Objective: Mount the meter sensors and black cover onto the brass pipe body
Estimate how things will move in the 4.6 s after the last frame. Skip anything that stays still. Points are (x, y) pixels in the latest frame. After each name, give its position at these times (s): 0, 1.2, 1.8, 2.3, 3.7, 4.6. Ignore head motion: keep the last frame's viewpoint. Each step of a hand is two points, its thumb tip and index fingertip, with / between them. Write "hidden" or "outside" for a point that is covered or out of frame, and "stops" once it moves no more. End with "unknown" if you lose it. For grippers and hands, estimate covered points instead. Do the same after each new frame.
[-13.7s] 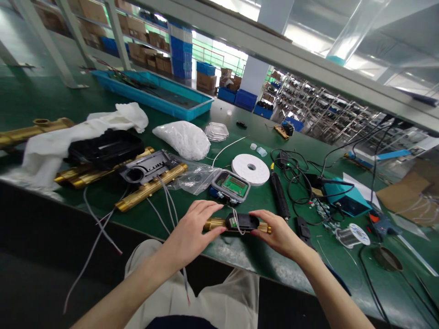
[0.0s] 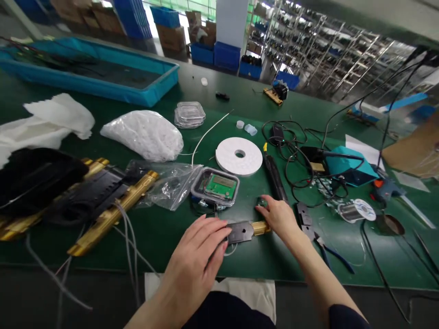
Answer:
brass pipe body with black cover: (237, 232) (236, 227) (237, 228) (237, 221) (235, 230) (233, 237)
left hand: (221, 242)/(232, 233) (233, 240)/(236, 226) (227, 250)/(228, 234) (233, 248)/(234, 232) (229, 248)/(233, 227) (228, 241)/(233, 226)
right hand: (260, 206)/(261, 200) (248, 243)/(241, 225) (248, 243)/(240, 227) (255, 241)/(242, 225) (251, 244)/(245, 227) (250, 239)/(246, 223)

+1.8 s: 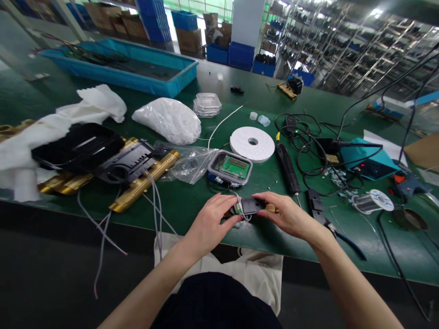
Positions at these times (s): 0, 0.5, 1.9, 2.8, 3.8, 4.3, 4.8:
brass pipe body with black cover: (247, 207) (247, 201) (245, 209) (243, 215) (246, 195) (245, 205) (247, 207)
right hand: (259, 213)/(252, 200) (265, 213)/(254, 199) (261, 215)/(256, 200) (261, 211)/(257, 196) (261, 216)/(256, 197) (267, 223)/(261, 200) (279, 184)/(278, 184)

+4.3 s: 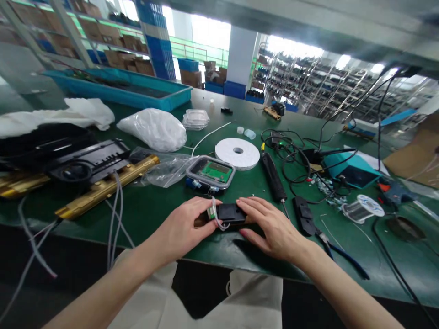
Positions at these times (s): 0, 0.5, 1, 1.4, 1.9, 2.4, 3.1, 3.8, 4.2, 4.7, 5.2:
brass pipe body with black cover: (227, 215) (225, 211) (224, 211) (224, 212) (224, 212) (223, 213) (224, 212) (225, 213) (217, 214) (223, 212) (226, 211)
small metal screw: (263, 191) hidden hidden hidden (246, 204) (236, 211) stops
left hand: (219, 219)/(222, 205) (214, 216)/(220, 206) (213, 218)/(220, 205) (213, 218)/(220, 205) (213, 220)/(220, 206) (212, 220)/(220, 205) (213, 219)/(220, 205) (213, 220)/(221, 205) (214, 220)/(216, 216) (213, 220)/(220, 207) (215, 217)/(222, 205)
right hand: (246, 228)/(239, 202) (264, 190)/(263, 190) (261, 189)/(262, 192) (262, 190)/(260, 192) (247, 201)/(248, 199) (239, 197)/(238, 191) (250, 192)/(248, 195) (248, 193)/(249, 194) (215, 211)/(214, 213) (222, 193)/(225, 192) (261, 170)/(275, 171)

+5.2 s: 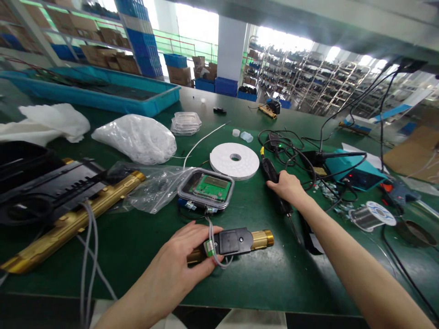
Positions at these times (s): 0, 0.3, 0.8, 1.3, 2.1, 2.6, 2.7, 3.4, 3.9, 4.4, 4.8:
black electric screwdriver: (276, 186) (315, 154) (324, 157) (314, 154) (353, 159) (352, 144) (357, 141) (389, 168) (368, 167) (325, 162) (283, 131)
brass pipe body with black cover: (230, 243) (229, 244) (228, 245) (229, 245) (230, 246) (228, 248) (227, 247) (230, 250) (229, 251) (230, 253) (222, 252)
left hand: (217, 253)/(224, 235) (216, 255)/(224, 235) (215, 257)/(223, 237) (217, 256)/(227, 237) (218, 256)/(224, 234) (201, 257)/(202, 230) (196, 250)/(202, 227) (212, 239)/(211, 237) (208, 245)/(214, 228) (215, 271)/(223, 235) (220, 260)/(219, 244)
right hand: (264, 181)/(278, 180) (306, 151)/(301, 153) (273, 181)/(287, 155) (249, 193)/(260, 173) (279, 181)/(290, 135) (272, 179)/(280, 131) (286, 174)/(288, 120) (347, 163)/(365, 130) (312, 175)/(329, 143) (242, 201)/(257, 171) (176, 226)/(202, 201)

